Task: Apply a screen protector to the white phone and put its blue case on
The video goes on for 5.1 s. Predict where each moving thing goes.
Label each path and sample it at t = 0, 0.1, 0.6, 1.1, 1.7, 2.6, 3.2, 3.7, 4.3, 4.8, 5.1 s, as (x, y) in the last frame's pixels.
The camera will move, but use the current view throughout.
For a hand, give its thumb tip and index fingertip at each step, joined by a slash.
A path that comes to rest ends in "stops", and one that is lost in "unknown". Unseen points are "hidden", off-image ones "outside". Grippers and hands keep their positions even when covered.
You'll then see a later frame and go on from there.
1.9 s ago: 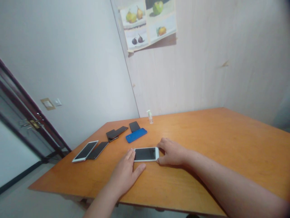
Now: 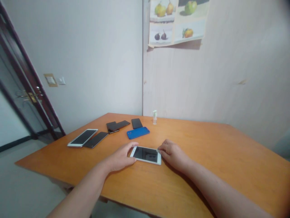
small grey cleaning wipe: (159, 151) (159, 151) (158, 156) (159, 154) (150, 162) (151, 156) (143, 162) (147, 157) (151, 155) stops
left hand: (135, 159)/(139, 145) (135, 159)/(140, 146) (139, 162)/(141, 148) (149, 171)/(143, 153) (149, 168)/(140, 164) stops
right hand: (160, 151)/(157, 154) (160, 152)/(158, 156) (162, 155)/(159, 158) (162, 154)/(160, 156) (154, 162)/(151, 163) (155, 163)/(150, 156) (150, 170)/(144, 160) (152, 167)/(146, 156) (154, 164)/(149, 153) unknown

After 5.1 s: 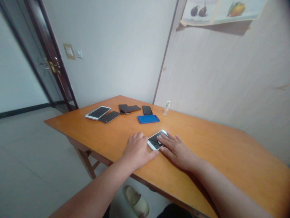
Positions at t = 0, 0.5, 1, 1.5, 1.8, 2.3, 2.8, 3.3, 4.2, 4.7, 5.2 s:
small grey cleaning wipe: (161, 139) (161, 138) (160, 140) (159, 141) (166, 136) (162, 139) (156, 141) (151, 143) (151, 145) (153, 144) (161, 140)

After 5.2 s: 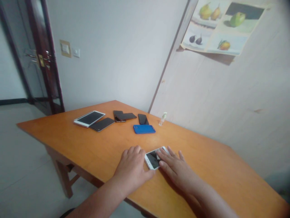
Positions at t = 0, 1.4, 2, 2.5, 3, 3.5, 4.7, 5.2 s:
white phone: (155, 158) (158, 155) (168, 146) stops
small grey cleaning wipe: (158, 155) (165, 152) (175, 145) (180, 146) (179, 145) (180, 146) (168, 144) (168, 144)
left hand: (153, 170)/(145, 161) (156, 167)/(148, 157) (164, 154)/(161, 142) (162, 153)/(161, 142) (162, 152)/(162, 142) (162, 152)/(162, 143) (162, 152)/(161, 143) (162, 152)/(157, 146)
right hand: (161, 165)/(157, 153) (166, 159)/(164, 149) (175, 151)/(175, 143) (179, 151)/(177, 144) (175, 154)/(171, 150) (176, 153)/(173, 152) (169, 153)/(164, 147) (169, 151)/(164, 145)

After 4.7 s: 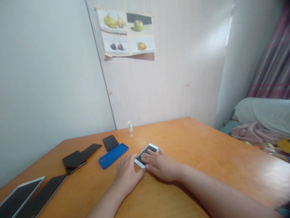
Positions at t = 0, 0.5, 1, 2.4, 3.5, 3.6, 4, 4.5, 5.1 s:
small grey cleaning wipe: (143, 157) (143, 157) hidden (146, 154) (154, 151) (149, 158) (152, 155) (160, 152) (162, 154)
left hand: (143, 169)/(139, 158) (143, 168)/(136, 165) (144, 169)/(138, 167) (146, 170)/(140, 166) (147, 171)/(140, 166) (147, 170)/(140, 166) (147, 171)/(140, 165) (146, 171)/(139, 164) (146, 170)/(141, 157)

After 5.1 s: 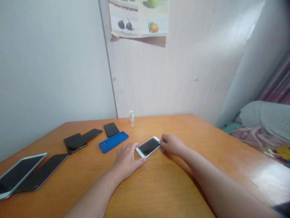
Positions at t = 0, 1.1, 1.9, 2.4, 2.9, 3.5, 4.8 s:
small grey cleaning wipe: (161, 145) (146, 154) (156, 145) (151, 150) (151, 154) (156, 149) (155, 149)
right hand: (162, 144)/(161, 146) (151, 155)/(150, 157) (156, 148)/(156, 152) (154, 151)/(151, 153) (155, 151)/(148, 151) (159, 149)/(151, 146) (158, 149)/(151, 146)

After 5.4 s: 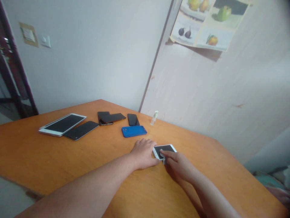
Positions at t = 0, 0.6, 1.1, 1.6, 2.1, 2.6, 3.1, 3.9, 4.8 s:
small grey cleaning wipe: (163, 157) (165, 158) (169, 156) (166, 153) (165, 151) (165, 153) (170, 152) (171, 154) (169, 152)
left hand: (160, 161)/(157, 149) (159, 161)/(157, 149) (161, 157)/(161, 147) (163, 158)/(162, 162) (158, 154)/(164, 153) (157, 158)/(157, 149) stops
right hand: (169, 159)/(160, 152) (171, 161)/(161, 155) (171, 153)/(166, 153) (165, 153)/(167, 154) (168, 149)/(167, 150) (168, 157)/(163, 158) (168, 159)/(167, 158) (170, 161)/(167, 159) (168, 158)/(166, 157)

